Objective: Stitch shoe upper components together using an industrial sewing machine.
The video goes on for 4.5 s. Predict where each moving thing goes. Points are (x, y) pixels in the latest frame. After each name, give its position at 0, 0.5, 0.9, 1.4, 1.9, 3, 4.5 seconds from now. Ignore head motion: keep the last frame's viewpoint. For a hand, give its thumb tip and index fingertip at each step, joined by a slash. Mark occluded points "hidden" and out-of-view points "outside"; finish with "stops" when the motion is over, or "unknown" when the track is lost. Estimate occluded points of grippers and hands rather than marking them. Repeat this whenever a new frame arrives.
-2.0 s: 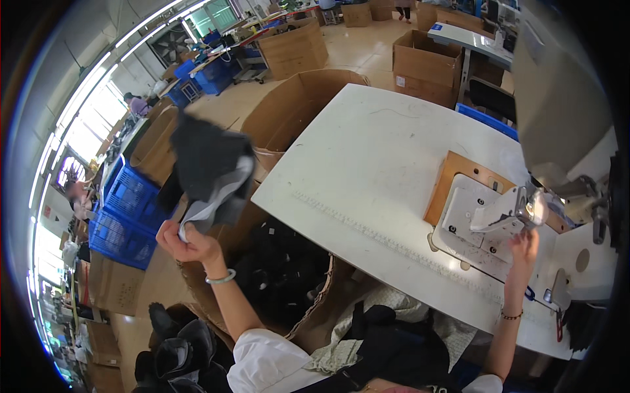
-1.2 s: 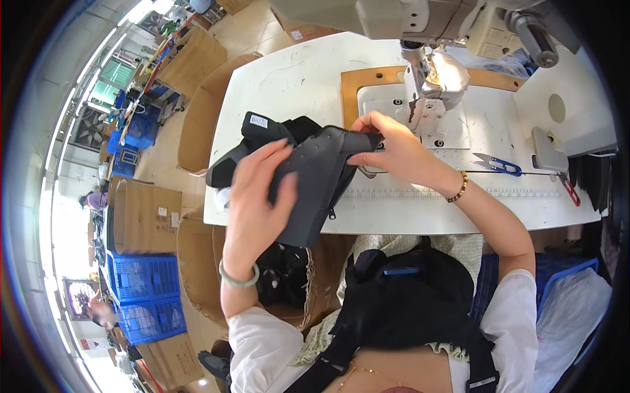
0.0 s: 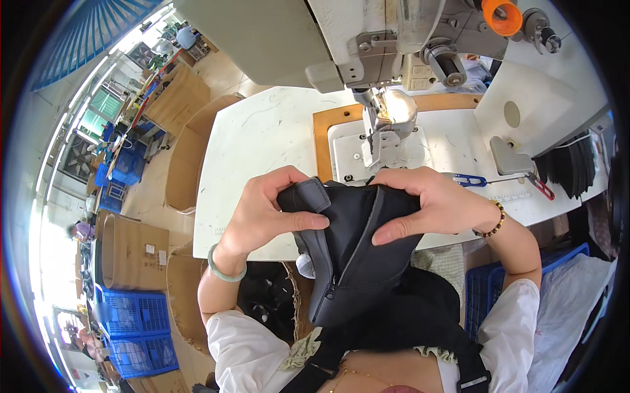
black zippered shoe upper: (354, 246) (360, 241) (283, 185) (282, 127) (285, 115) (322, 114) (337, 126)
left hand: (324, 224)/(319, 197) (333, 216)/(333, 191) (274, 136)/(265, 113) (311, 168)/(330, 158) (305, 98)/(318, 99) (347, 85)/(356, 80) (347, 108)/(362, 110)
right hand: (381, 247)/(370, 204) (379, 228)/(383, 205) (317, 178)/(316, 160) (305, 128)/(310, 121) (424, 135)/(433, 122) (416, 103)/(411, 87) (422, 115)/(411, 103)

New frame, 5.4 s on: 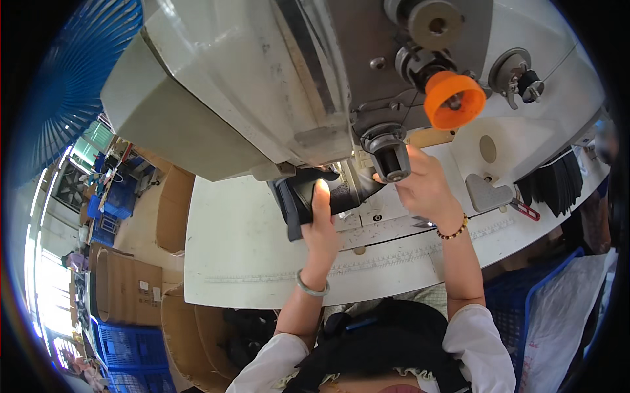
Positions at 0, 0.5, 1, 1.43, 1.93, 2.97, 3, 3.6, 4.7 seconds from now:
left hand: (320, 186)/(325, 190) (325, 185)/(321, 177) (331, 189)/(322, 173) (322, 186)/(328, 189) (325, 190)/(331, 186) (326, 188)/(329, 187) (326, 187)/(330, 187) (318, 180)/(331, 191) (320, 179)/(330, 177)
right hand: (396, 179)/(386, 179) (396, 176)/(389, 176) (396, 178)/(390, 180) (398, 180)/(393, 182) (400, 181)/(393, 182) (397, 179)/(391, 181) (397, 179)/(391, 181) (396, 175)/(390, 177) (397, 166)/(386, 166)

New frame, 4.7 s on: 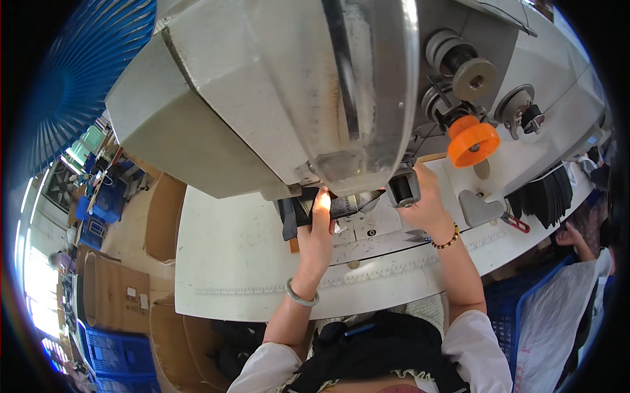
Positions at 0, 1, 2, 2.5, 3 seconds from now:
black zippered shoe upper: (320, 208) (296, 201) (293, 199) (295, 189) (321, 189)
left hand: (319, 195)/(329, 193) (317, 179)/(327, 190) (313, 179)/(323, 193) (267, 161)/(271, 150) (283, 154)/(290, 140)
right hand: (394, 184)/(385, 184) (391, 174)/(384, 169) (385, 176)/(380, 157) (369, 173)/(369, 153) (369, 157)/(369, 150)

